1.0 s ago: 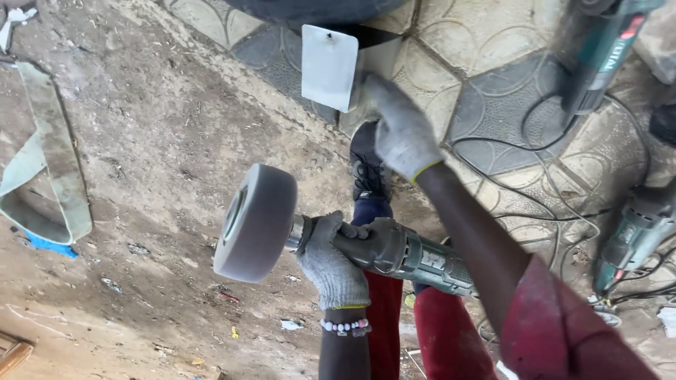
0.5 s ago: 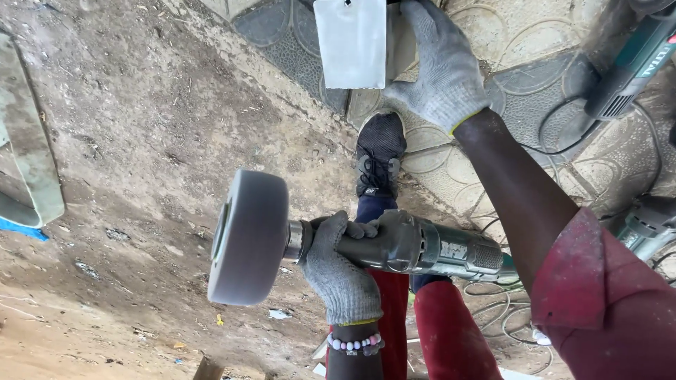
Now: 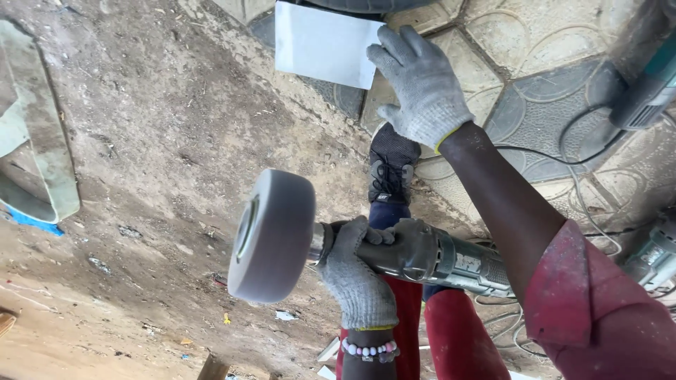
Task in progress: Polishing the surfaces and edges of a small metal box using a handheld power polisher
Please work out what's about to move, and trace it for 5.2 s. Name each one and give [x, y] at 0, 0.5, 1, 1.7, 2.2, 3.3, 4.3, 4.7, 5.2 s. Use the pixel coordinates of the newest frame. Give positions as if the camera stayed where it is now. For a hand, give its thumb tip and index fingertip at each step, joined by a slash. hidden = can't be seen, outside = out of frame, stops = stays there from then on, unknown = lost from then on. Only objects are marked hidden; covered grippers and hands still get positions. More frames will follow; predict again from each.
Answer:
small metal box: [330, 46] [320, 52] [371, 82] [445, 90] [440, 92] [440, 47] [432, 28] [425, 36] [425, 36]
handheld power polisher with grey abrasive wheel: [380, 248] [374, 246] [374, 245] [386, 241] [388, 238] [386, 240] [393, 235] stops
left hand: [367, 222]/[366, 236] [367, 220]/[364, 237] [363, 220]/[358, 234] [370, 217]/[371, 229] [376, 211]/[382, 225] [375, 212]/[370, 211] [382, 209]/[376, 221] [382, 209]/[379, 215] [376, 202]/[365, 204]
right hand: [382, 112]/[372, 53] [345, 110]/[363, 34] [413, 140]/[401, 119] [489, 76]/[476, 70] [448, 136]/[475, 65] [465, 83]/[479, 53] [446, 54]/[444, 48] [456, 131]/[458, 118] [509, 221]/[518, 206]

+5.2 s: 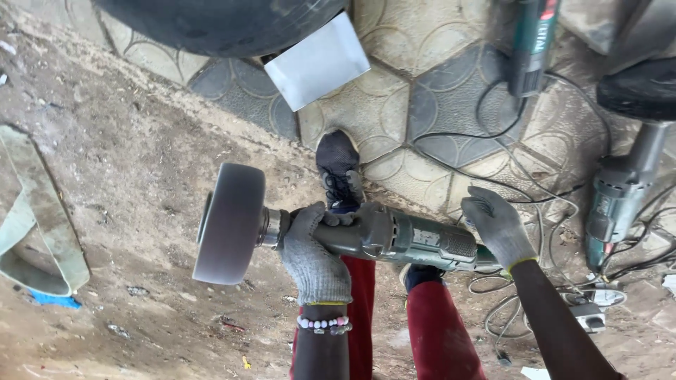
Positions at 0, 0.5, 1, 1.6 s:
handheld power polisher with grey abrasive wheel: [340, 233] [347, 235] [337, 236] [363, 251]
left hand: [319, 208]/[310, 212] [324, 207]/[308, 204] [312, 208]/[283, 210] [338, 214]/[329, 222]
right hand: [465, 203]/[472, 188] [467, 232]/[470, 218] [480, 247]/[467, 239] [520, 325]/[507, 356]

